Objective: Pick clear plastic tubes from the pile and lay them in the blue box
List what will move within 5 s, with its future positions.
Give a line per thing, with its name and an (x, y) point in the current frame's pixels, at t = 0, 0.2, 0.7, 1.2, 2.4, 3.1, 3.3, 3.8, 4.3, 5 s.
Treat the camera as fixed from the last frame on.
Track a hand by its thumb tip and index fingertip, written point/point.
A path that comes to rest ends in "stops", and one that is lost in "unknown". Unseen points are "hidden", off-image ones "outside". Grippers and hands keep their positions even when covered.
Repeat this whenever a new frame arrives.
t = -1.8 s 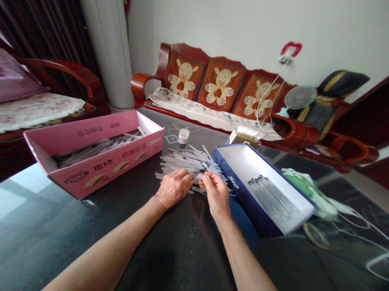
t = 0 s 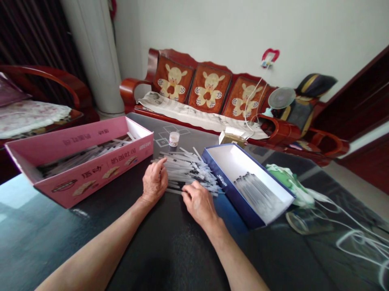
clear plastic tube: (174, 192) (173, 190) (174, 173) (166, 171) (172, 169) (178, 175) (179, 175) (179, 177) (180, 176) (168, 165)
left hand: (164, 168)/(167, 160) (165, 169)/(168, 160) (175, 172)/(170, 179) (164, 162)/(166, 167) (179, 173)/(182, 167) (183, 181)/(189, 174) (182, 180)/(188, 174) (183, 183)/(190, 177) (184, 183)/(191, 175) (171, 171)/(175, 163)
right hand: (185, 192)/(182, 192) (182, 194)/(181, 193) (184, 189)/(183, 189) (206, 185)/(203, 186) (223, 175)/(222, 174) (222, 176)/(223, 174) (222, 176)/(222, 176) (222, 176)/(223, 176) (209, 179)/(211, 178) (187, 168)/(183, 165)

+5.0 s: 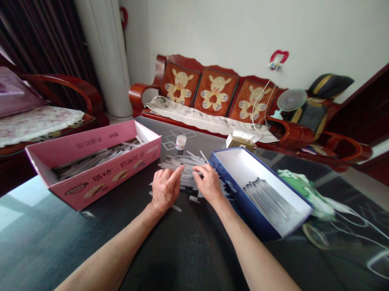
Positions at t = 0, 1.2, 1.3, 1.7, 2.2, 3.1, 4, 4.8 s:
clear plastic tube: (176, 170) (187, 178) (187, 180) (189, 181) (189, 181) (193, 183) (193, 183) (180, 175)
left hand: (179, 176)/(183, 167) (190, 184)/(192, 179) (190, 184)/(193, 179) (191, 186)/(194, 181) (191, 186)/(192, 181) (193, 189)/(195, 183) (193, 189)/(195, 185) (180, 169)/(182, 171)
right hand: (195, 173)/(191, 169) (197, 184)/(195, 178) (196, 184)/(194, 179) (198, 186)/(195, 181) (198, 186)/(194, 181) (200, 186)/(196, 189) (200, 185)/(196, 192) (194, 189)/(189, 196)

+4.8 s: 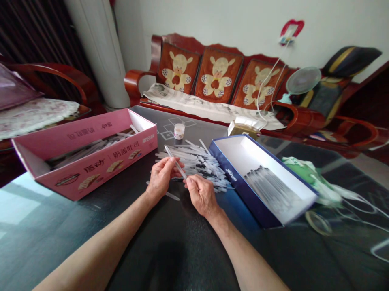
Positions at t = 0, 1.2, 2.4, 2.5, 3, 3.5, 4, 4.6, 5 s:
clear plastic tube: (176, 163) (191, 167) (189, 170) (190, 170) (190, 170) (203, 167) (255, 189) hidden hidden
left hand: (175, 157)/(178, 160) (187, 174)/(191, 167) (187, 176)/(188, 173) (188, 176)/(188, 173) (186, 172)/(188, 165) (185, 174)/(189, 161) (178, 170)/(184, 158) (175, 167)/(180, 156) (174, 166)/(179, 156)
right hand: (191, 178)/(186, 185) (202, 168)/(202, 163) (196, 171)/(197, 169) (197, 171)/(197, 170) (201, 170)/(201, 168) (217, 171)/(214, 170) (260, 202)/(262, 206) (260, 196)/(262, 197) (202, 185)/(199, 184)

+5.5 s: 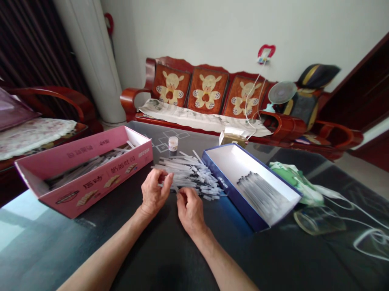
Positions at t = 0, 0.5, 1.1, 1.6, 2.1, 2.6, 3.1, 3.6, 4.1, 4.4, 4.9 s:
clear plastic tube: (167, 187) (189, 178) (189, 177) (191, 180) (191, 183) (196, 186) (191, 181) stops
left hand: (171, 176)/(167, 178) (190, 178)/(191, 169) (190, 183)/(193, 174) (192, 184)/(195, 178) (193, 186)/(197, 180) (198, 190)/(199, 184) (192, 184)/(192, 181) stops
right hand: (180, 195)/(178, 194) (205, 187)/(202, 187) (205, 187)/(202, 185) (209, 187)/(202, 180) (208, 189)/(199, 183) (204, 188)/(202, 186) (210, 185)/(206, 181) (201, 188)/(199, 184) (202, 188)/(200, 185) (204, 184)/(201, 182) (203, 185)/(200, 183)

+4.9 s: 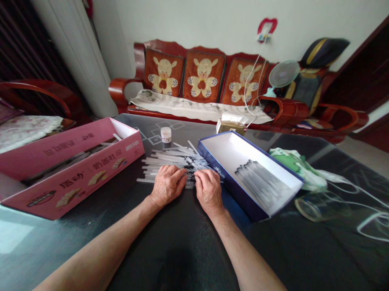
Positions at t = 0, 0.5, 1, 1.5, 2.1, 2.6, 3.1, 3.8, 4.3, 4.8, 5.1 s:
clear plastic tube: (185, 173) (187, 178) (181, 169) (188, 170) (180, 167) (181, 168) (183, 169) (188, 175) stops
left hand: (186, 177)/(187, 172) (188, 180)/(189, 179) (180, 173)/(183, 169) (184, 177)/(192, 168) (178, 173)/(185, 164) (179, 173)/(185, 165) (180, 175)/(187, 166) (187, 180)/(193, 174) stops
right hand: (198, 176)/(194, 174) (193, 179)/(192, 178) (209, 172)/(204, 168) (198, 173)/(196, 171) (198, 185)/(195, 185) (197, 189)/(194, 188) (200, 181)/(198, 181) (197, 178)/(193, 177) (197, 178)/(193, 177) (196, 180)/(193, 175) (196, 179)/(193, 181)

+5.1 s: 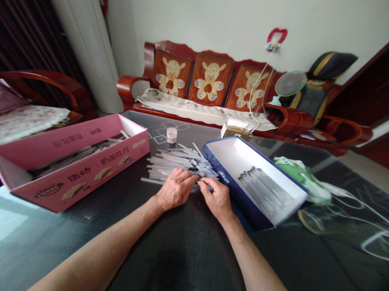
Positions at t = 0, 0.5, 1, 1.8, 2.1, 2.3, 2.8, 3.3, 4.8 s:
clear plastic tube: (194, 179) (196, 179) (195, 179) (197, 180) (197, 174) (188, 165) (173, 158) (180, 168) (196, 177)
left hand: (193, 184)/(199, 179) (194, 185)/(200, 179) (193, 185)/(199, 179) (194, 187)/(200, 181) (192, 180)/(195, 172) (186, 169)/(189, 168) (174, 162)/(177, 154) (181, 170)/(183, 166) (193, 183)/(196, 175)
right hand: (201, 182)/(198, 183) (204, 182)/(200, 185) (202, 184)/(200, 181) (202, 183)/(199, 190) (212, 178)/(207, 183) (205, 183)/(200, 185) (187, 195)/(179, 191) (195, 191)/(192, 190) (209, 176)/(210, 172)

